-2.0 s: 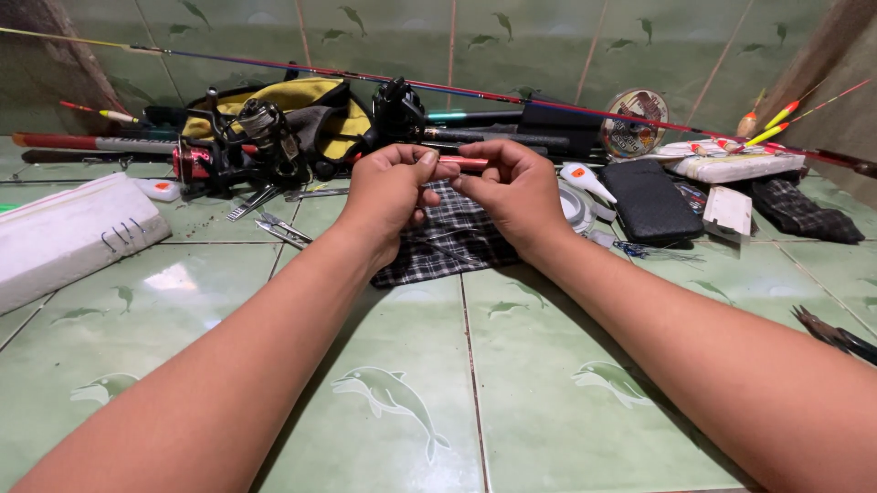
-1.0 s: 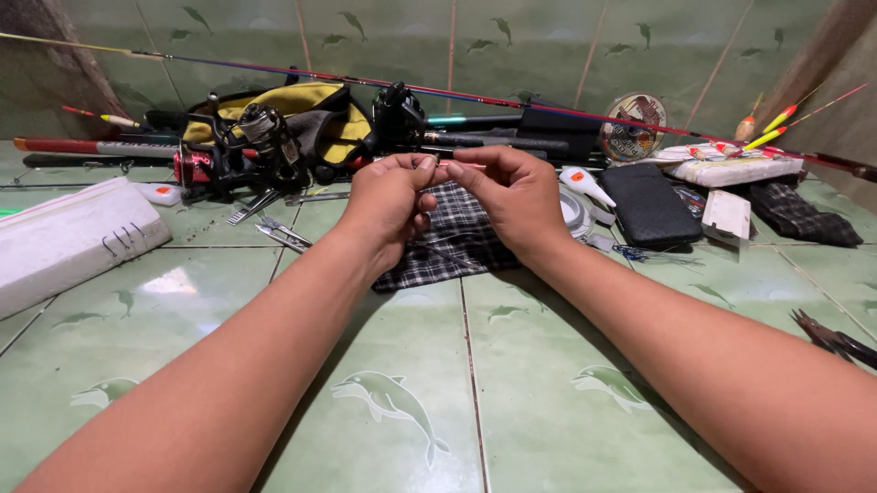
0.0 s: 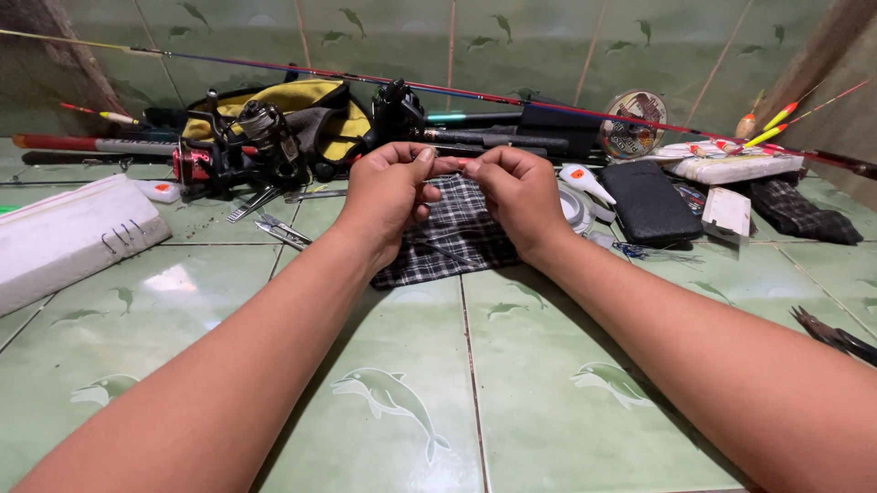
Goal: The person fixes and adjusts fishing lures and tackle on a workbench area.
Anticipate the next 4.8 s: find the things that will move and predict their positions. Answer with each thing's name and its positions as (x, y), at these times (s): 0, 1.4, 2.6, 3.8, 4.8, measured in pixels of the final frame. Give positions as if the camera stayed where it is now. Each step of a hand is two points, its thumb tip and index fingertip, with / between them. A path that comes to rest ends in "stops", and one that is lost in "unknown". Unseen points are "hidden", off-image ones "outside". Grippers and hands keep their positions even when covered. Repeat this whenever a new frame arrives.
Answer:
right hand: (471, 162)/(468, 173) (473, 168)/(465, 171) (477, 186)/(462, 167) (474, 158)/(469, 171) (470, 173)/(461, 161)

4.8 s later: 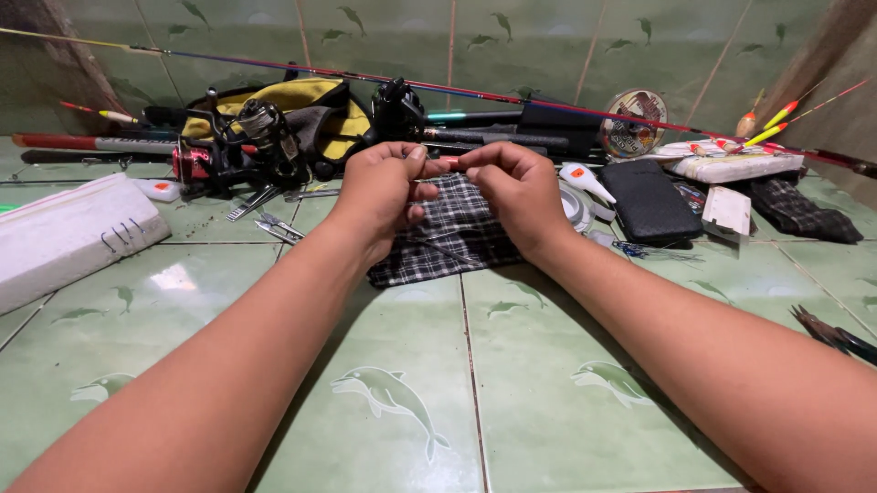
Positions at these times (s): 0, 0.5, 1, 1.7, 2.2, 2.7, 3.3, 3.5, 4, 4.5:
thin fishing line with small hook: (444, 160) (436, 165) (451, 152) (442, 162) (445, 159) (455, 150) (459, 152) (460, 151) (461, 152) (453, 161)
left hand: (417, 149)/(422, 156) (421, 157)/(425, 163) (435, 145)/(438, 149) (420, 153)/(425, 159) (427, 153)/(430, 159) (440, 152)/(445, 160) (442, 157)/(445, 165) (443, 158)/(447, 167) (443, 161)/(445, 165) (449, 155)/(445, 158)
right hand: (470, 171)/(461, 160) (434, 178)/(444, 152) (475, 152)/(470, 159) (454, 186)/(452, 150) (454, 163)/(458, 150) (473, 140)/(477, 138) (474, 134)/(478, 134) (481, 131)/(482, 135) (476, 134)/(480, 138) (458, 170)/(465, 173)

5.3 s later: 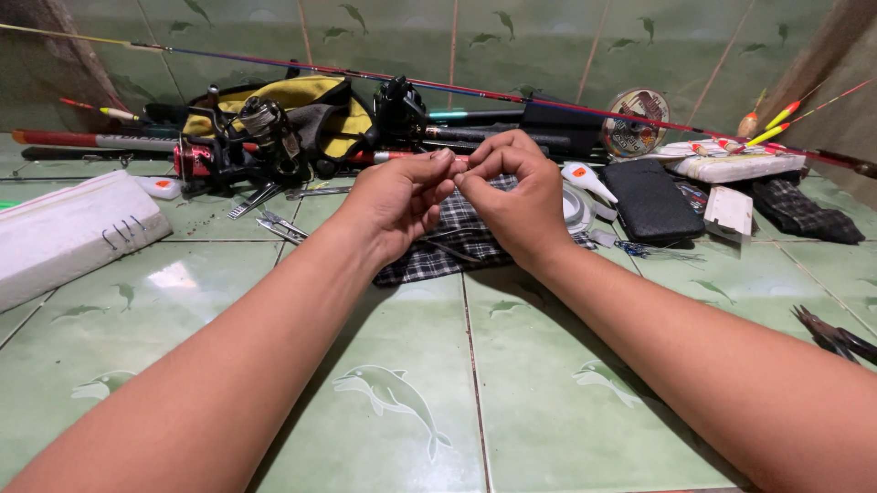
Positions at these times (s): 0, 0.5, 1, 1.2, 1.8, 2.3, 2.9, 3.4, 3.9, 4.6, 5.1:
left hand: (448, 156)/(446, 162) (451, 158)/(447, 160) (452, 162)/(448, 162) (450, 164)/(447, 165) (438, 178)/(435, 178) (445, 182)/(447, 185) (438, 168)/(442, 175) (437, 159)/(442, 164) (439, 155)/(441, 161) stops
right hand: (462, 179)/(467, 181) (463, 174)/(468, 177) (458, 172)/(463, 168) (455, 174)/(458, 170) (470, 183)/(442, 157) (459, 184)/(450, 175) (468, 173)/(466, 174) (452, 191)/(449, 185) (448, 187)/(450, 180) (456, 165)/(456, 156) (461, 154)/(460, 149)

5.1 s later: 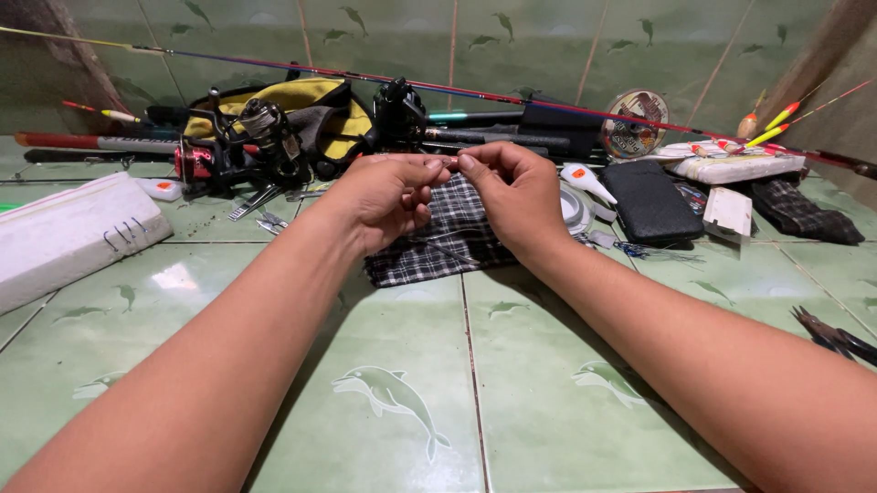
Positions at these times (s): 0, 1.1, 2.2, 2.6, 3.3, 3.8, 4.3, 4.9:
thin fishing line with small hook: (451, 163) (449, 164) (440, 165) (432, 163) (423, 168) (433, 162) (441, 183) (448, 184)
left hand: (443, 161)/(442, 161) (421, 169)/(432, 165) (400, 166)/(414, 163) (386, 163)/(396, 158) (408, 164)/(419, 160) (415, 157)/(426, 151) (439, 169)/(454, 164) (441, 169)/(445, 164)
right hand: (460, 156)/(459, 151) (464, 164)/(462, 157) (477, 160)/(471, 158) (475, 162)/(469, 162) (441, 179)/(444, 224) (452, 167)/(444, 156) (441, 204)/(451, 215) (436, 219)/(469, 217)

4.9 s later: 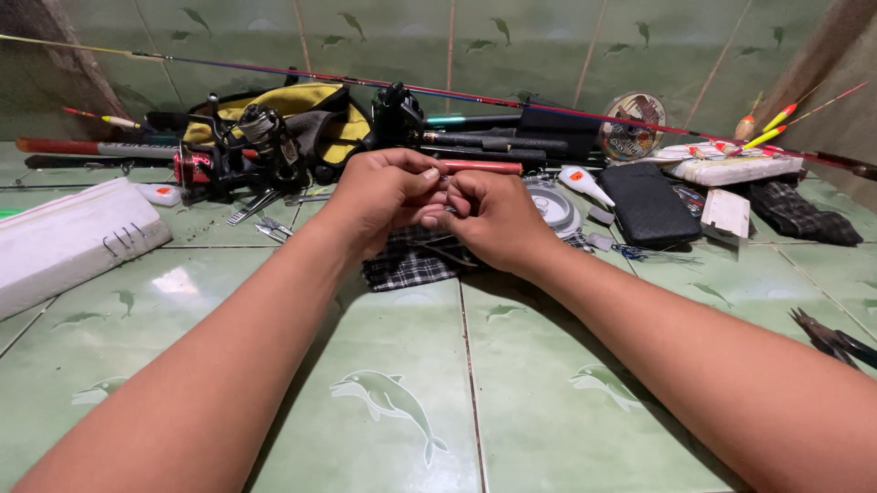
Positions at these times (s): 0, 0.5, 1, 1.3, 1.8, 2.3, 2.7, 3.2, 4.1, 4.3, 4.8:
thin fishing line with small hook: (443, 186) (444, 186) (425, 168) (424, 176) (436, 164) (445, 174) (446, 171) (464, 167) (448, 178) (444, 177) (465, 172)
grey and white line spool: (550, 212) (550, 212) (550, 212) (550, 212) (550, 212) (550, 212) (550, 212) (519, 212) (504, 214) (502, 213) (497, 213)
left hand: (436, 171)/(440, 167) (439, 168)/(442, 164) (376, 144)/(384, 143) (353, 136)/(363, 133) (417, 142)/(427, 136) (438, 175)/(448, 164) (430, 174)/(443, 163) (451, 179)/(452, 201) (382, 126)/(387, 145) (404, 132)/(435, 143) (460, 183)/(470, 185)
right hand: (431, 221)/(463, 219) (427, 216)/(471, 223) (453, 163)/(434, 177) (442, 183)/(448, 242) (465, 164)/(462, 154) (444, 177)/(459, 150) (452, 174)/(460, 152) (481, 151)/(488, 138) (471, 174)/(468, 166) (467, 182)/(460, 170) (476, 171)/(472, 167)

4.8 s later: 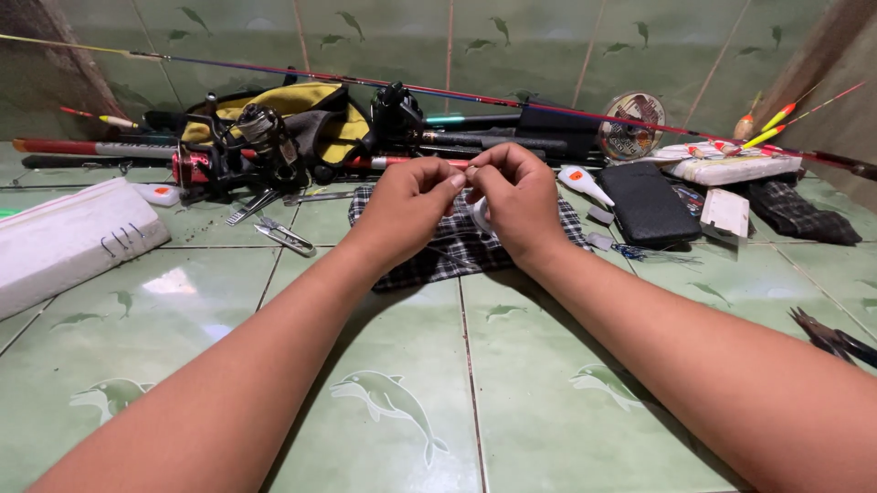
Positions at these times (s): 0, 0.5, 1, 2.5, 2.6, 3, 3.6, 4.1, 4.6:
thin fishing line with small hook: (465, 173) (471, 169) (475, 173) (473, 165) (473, 165) (486, 155) (455, 184) (468, 167) (470, 162)
left hand: (460, 183)/(470, 186) (462, 175)/(471, 185) (486, 187)/(466, 206) (444, 154)/(463, 170) (431, 150)/(454, 167) (416, 115)/(471, 166) (383, 117)/(428, 125) (468, 169)/(477, 191) (467, 165)/(479, 189)
right hand: (475, 171)/(471, 167) (479, 163)/(451, 166) (477, 164)/(454, 176) (495, 156)/(471, 166) (495, 161)/(471, 177) (522, 147)/(499, 151) (473, 188)/(457, 201) (483, 161)/(464, 150) (482, 157)/(468, 152)

